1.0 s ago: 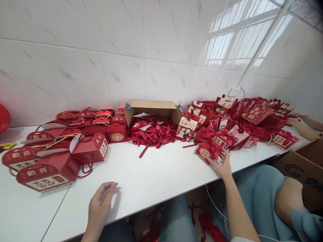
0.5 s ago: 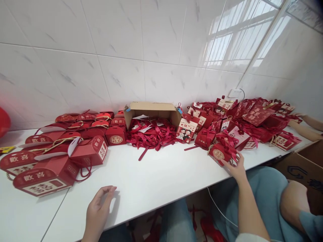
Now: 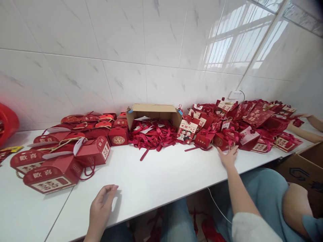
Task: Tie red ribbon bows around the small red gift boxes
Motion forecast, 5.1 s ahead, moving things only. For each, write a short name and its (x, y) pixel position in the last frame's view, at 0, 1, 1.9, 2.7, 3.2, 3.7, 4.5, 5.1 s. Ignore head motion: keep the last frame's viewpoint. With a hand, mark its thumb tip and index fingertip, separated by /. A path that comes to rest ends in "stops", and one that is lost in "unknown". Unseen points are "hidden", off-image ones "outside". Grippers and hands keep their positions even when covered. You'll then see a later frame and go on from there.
red gift box with gold emblem and bow: (224, 141) (217, 146) (217, 146) (217, 146) (217, 146) hidden hidden hidden
red gift box with rounded flaps and cord handle: (53, 173) (48, 185) (122, 193) stops
red satin ribbon: hidden hidden (155, 149) outside outside (173, 223) (162, 219) (169, 216)
left hand: (115, 187)/(115, 189) (61, 186)/outside (113, 213)/(101, 188) (139, 236)/outside (103, 240)/outside outside outside unknown
right hand: (216, 149)/(236, 147) (178, 191)/(182, 178) (153, 158)/(152, 152) outside (163, 239)/(161, 239) (197, 183)/(193, 196) (198, 173)/(203, 169) (190, 174)/(195, 174)

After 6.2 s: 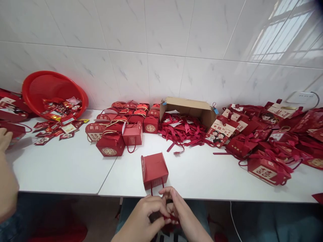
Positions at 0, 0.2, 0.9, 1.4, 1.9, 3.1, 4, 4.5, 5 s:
red gift box with rounded flaps and cord handle: (154, 170) (154, 170) (157, 171) (161, 176) (165, 178) (165, 182) (158, 181) stops
red satin ribbon: (171, 219) (168, 214) (194, 186) (186, 186) (177, 181) (171, 173) (164, 178) (161, 175) (157, 173)
left hand: (168, 217)/(168, 224) (163, 212)/(164, 218) (153, 161)/(150, 152) (157, 166)/(158, 155) (161, 174)/(168, 168) (159, 166)/(162, 166) (142, 173)/(140, 167) (142, 173)/(136, 165) (143, 177)/(137, 166)
right hand: (173, 189)/(160, 198) (167, 201)/(170, 215) (196, 174)/(196, 184) (187, 177)/(187, 188) (180, 178)/(180, 187) (172, 168)/(168, 169) (162, 168)/(161, 174) (160, 168)/(159, 174) (159, 171)/(161, 177)

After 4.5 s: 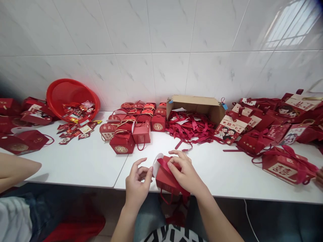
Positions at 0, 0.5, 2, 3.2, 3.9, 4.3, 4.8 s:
red satin ribbon: (171, 170) (166, 168) (172, 167) (169, 159) stops
left hand: (152, 168)/(147, 160) (154, 171)/(147, 161) (156, 175)/(161, 176) (152, 166)/(153, 167) (151, 167)/(150, 167) (129, 154)/(128, 157) (138, 142)/(140, 142)
right hand: (169, 164)/(168, 169) (168, 166)/(170, 172) (188, 195)/(182, 188) (190, 175)/(193, 171) (191, 159)/(188, 152) (199, 151)/(201, 151) (204, 139)/(206, 134)

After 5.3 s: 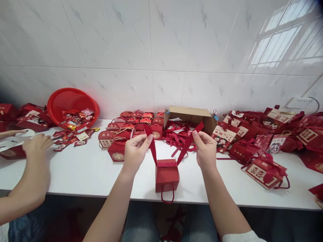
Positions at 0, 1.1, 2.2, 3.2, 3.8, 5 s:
red satin ribbon: (167, 164) (166, 164) (164, 148) (166, 169) stops
left hand: (153, 137)/(154, 139) (164, 136)/(164, 143) (164, 138)/(167, 131) (129, 175)/(130, 171) (161, 169)/(161, 164) (163, 172)/(154, 174)
right hand: (194, 133)/(191, 135) (182, 134)/(181, 132) (175, 145)/(166, 144) (207, 172)/(206, 176) (176, 174)/(174, 162) (178, 166)/(183, 172)

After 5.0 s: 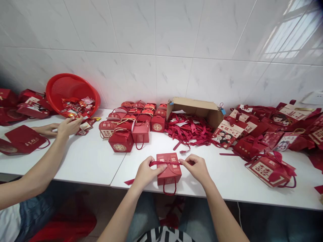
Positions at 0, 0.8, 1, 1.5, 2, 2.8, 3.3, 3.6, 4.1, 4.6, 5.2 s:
red satin ribbon: (168, 163) (176, 163) (176, 162) (177, 159) (175, 158) (169, 162) (171, 159) (171, 164) (170, 156) stops
left hand: (165, 166)/(155, 167) (172, 166)/(171, 158) (174, 165)/(176, 156) (175, 162)/(178, 159) (170, 156)/(170, 157) (161, 159)/(155, 167) (162, 164)/(167, 164) (167, 164)/(174, 166) (167, 146)/(166, 147) (166, 160)/(166, 159) (166, 163)/(167, 158)
right hand: (180, 160)/(185, 167) (183, 162)/(179, 163) (181, 163)/(176, 162) (186, 159)/(181, 158) (177, 161)/(177, 162) (173, 161)/(170, 160) (172, 160)/(168, 157) (171, 161)/(164, 159) (170, 159)/(172, 169) (170, 159)/(173, 158) (172, 159)/(170, 158)

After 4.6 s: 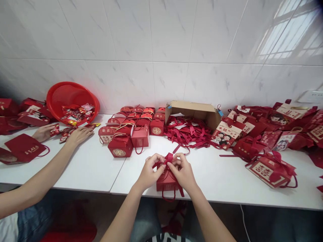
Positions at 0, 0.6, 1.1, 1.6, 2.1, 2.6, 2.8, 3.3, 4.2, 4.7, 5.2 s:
red gift box with rounded flaps and cord handle: (167, 177) (167, 177) (168, 176) (166, 178) (166, 186) (167, 187) (167, 187) (166, 188) (166, 187) (165, 186) (164, 184)
red satin ribbon: (168, 161) (168, 161) (168, 161) (168, 165) (169, 171) (169, 174) (168, 174) (163, 175) (165, 175) (165, 176) (163, 177)
left hand: (165, 163)/(165, 163) (166, 166)/(167, 162) (165, 164)/(167, 163) (165, 168)/(167, 166) (164, 174)/(168, 176) (163, 174)/(166, 175) (161, 175)/(166, 176) (161, 174)/(164, 171) (163, 170)/(164, 173) (160, 167)/(162, 166) (154, 170)/(156, 171)
right hand: (169, 163)/(173, 161) (171, 163)/(169, 162) (170, 166)/(169, 168) (169, 165)/(166, 167) (175, 171)/(176, 171) (177, 174)/(174, 173) (176, 171)/(171, 162) (175, 178)/(161, 176) (173, 180)/(161, 185) (174, 179)/(160, 183) (178, 176)/(170, 175)

